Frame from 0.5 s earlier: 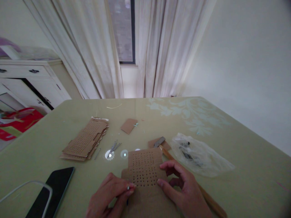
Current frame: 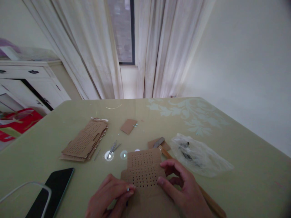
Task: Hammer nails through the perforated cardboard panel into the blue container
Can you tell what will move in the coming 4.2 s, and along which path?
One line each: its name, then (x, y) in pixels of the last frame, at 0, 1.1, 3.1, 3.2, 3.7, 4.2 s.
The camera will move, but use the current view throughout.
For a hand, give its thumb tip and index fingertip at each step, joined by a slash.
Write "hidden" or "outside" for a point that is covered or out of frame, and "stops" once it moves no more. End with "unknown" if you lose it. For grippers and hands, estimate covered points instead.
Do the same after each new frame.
wooden-handled hammer: (166, 154) (168, 155) hidden (153, 190) (157, 185) (181, 149)
left hand: (129, 190)/(133, 189) (130, 189)/(133, 189) (138, 198)/(137, 178) (137, 197)/(137, 175) (138, 199)/(138, 175) (98, 156)/(101, 152)
right hand: (161, 174)/(161, 166) (172, 160)/(167, 157) unknown

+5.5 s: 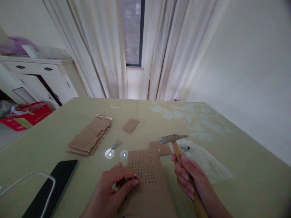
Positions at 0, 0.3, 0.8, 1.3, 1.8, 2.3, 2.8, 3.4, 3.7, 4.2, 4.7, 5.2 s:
wooden-handled hammer: (178, 153) (178, 153) (178, 154) (178, 154) (177, 155) (171, 174) (170, 170) (170, 171) (163, 182) (171, 179) (171, 181) (161, 183)
silver nail: (135, 176) (135, 176) (135, 178) (135, 178) (135, 178) (136, 179) (135, 178) (136, 182) (138, 184) (138, 185) stops
left hand: (137, 178)/(136, 181) (136, 178)/(135, 181) (136, 180)/(136, 183) (136, 180)/(136, 183) (136, 180)/(135, 184) (138, 180)/(137, 186) (138, 178)/(138, 185) (137, 179)/(138, 188) (137, 182)/(139, 191) (137, 183)/(140, 189) (139, 191)/(143, 184) (141, 198)/(142, 181)
right hand: (181, 157)/(174, 162) (181, 156)/(174, 160) (181, 157)/(176, 163) (181, 157)/(174, 162) (181, 157)/(173, 162) (175, 183)/(172, 191) (175, 183)/(170, 184) (171, 186)/(170, 190) (170, 194)/(170, 200) (171, 194)/(172, 203) (172, 195)/(174, 204) (164, 194)/(165, 203)

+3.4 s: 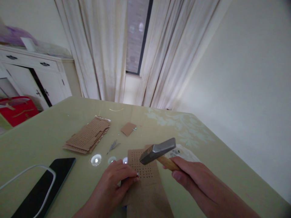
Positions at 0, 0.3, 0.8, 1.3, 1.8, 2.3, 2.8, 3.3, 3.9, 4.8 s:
wooden-handled hammer: (166, 162) (161, 171) (167, 168) (167, 171) (157, 175) (174, 150) (175, 152) (170, 154) (170, 156) (171, 166)
silver nail: (137, 174) (138, 177) (138, 178) stops
silver nail: hidden hidden hidden hidden hidden hidden (107, 152) (130, 166) (136, 176) (141, 177)
left hand: (136, 175)/(137, 182) (136, 177)/(137, 185) (136, 178)/(138, 184) (137, 185)/(141, 180) (138, 193)/(140, 177) (114, 150)/(115, 149) (104, 152)/(103, 156) (130, 166)/(130, 170) (135, 179)/(133, 179) (137, 178)/(141, 182)
right hand: (168, 171)/(166, 178) (167, 178)/(166, 186) (168, 178)/(167, 188) (168, 179)/(169, 189) (161, 182)/(160, 192) (175, 154)/(168, 158) (177, 155)/(171, 160) (172, 158)/(164, 162) (172, 158)/(164, 162) (177, 174)/(168, 170)

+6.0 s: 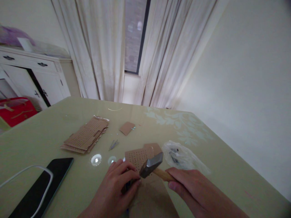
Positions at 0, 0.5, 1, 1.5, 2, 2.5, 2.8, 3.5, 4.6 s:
wooden-handled hammer: (161, 174) (162, 174) (167, 155) (170, 154) (170, 157) (169, 156) (169, 156) (169, 162) (171, 171)
silver nail: hidden hidden hidden hidden (103, 151) (143, 169) (139, 173) (142, 175) (143, 180)
left hand: (137, 179)/(139, 183) (141, 192)/(143, 172) (135, 181)/(135, 161) (110, 149)/(111, 145) (99, 152)/(101, 152) (141, 171)/(139, 174) (139, 176)/(137, 177) (140, 176)/(142, 179) (140, 182)/(144, 184)
right hand: (167, 184)/(165, 191) (164, 181)/(163, 190) (169, 158)/(163, 165) (172, 157)/(166, 162) (172, 158)/(164, 164) (171, 158)/(165, 163) (171, 158)/(164, 163) (170, 164)/(164, 173) (175, 179)/(172, 188)

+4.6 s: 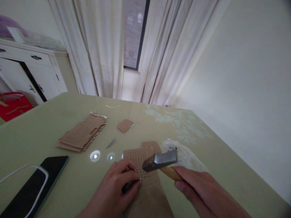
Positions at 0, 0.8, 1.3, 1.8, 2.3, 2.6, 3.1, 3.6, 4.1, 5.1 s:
wooden-handled hammer: (169, 172) (169, 150) (170, 152) (168, 154) (168, 155) (167, 155) (167, 156) (168, 167) (165, 173) (159, 187)
silver nail: hidden (106, 148) (106, 148) (115, 148) (136, 170) (139, 174) (140, 176) (143, 177) (144, 178) hidden
silver nail: hidden hidden (111, 145) (117, 147) (114, 156) stops
left hand: (137, 182)/(141, 183) (108, 148)/(110, 145) (105, 149)/(104, 154) (114, 147)/(115, 146) (134, 173)/(136, 174) (138, 177)/(139, 178) (139, 178)/(140, 181) (139, 180)/(143, 183) (140, 180)/(143, 184) (142, 191)/(145, 169)
right hand: (173, 181)/(169, 189) (171, 152)/(164, 154) (173, 154)/(165, 157) (171, 155)/(163, 158) (170, 155)/(162, 159) (169, 156)/(161, 160) (169, 156)/(160, 160) (171, 171)/(165, 176) unknown

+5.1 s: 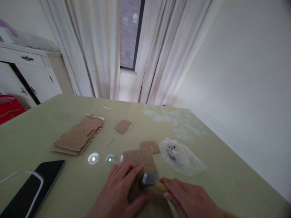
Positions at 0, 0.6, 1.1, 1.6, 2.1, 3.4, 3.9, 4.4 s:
wooden-handled hammer: (159, 186) (168, 148) (170, 149) (169, 150) (168, 151) (179, 172) (174, 176) (169, 180)
silver nail: hidden (111, 163) (132, 166) (144, 177) (146, 178) (147, 181) (147, 181) hidden
left hand: (142, 191)/(144, 169) (110, 164)/(113, 167) (128, 166)/(128, 167) (141, 178)/(140, 179) (143, 180)/(143, 183) (144, 182)/(148, 185) (146, 190)/(149, 177) (148, 192)/(149, 173)
right hand: (169, 191)/(162, 186) (169, 150)/(163, 153) (172, 151)/(165, 154) (171, 152)/(165, 157) (170, 153)/(163, 158) (184, 182)/(174, 179) unknown

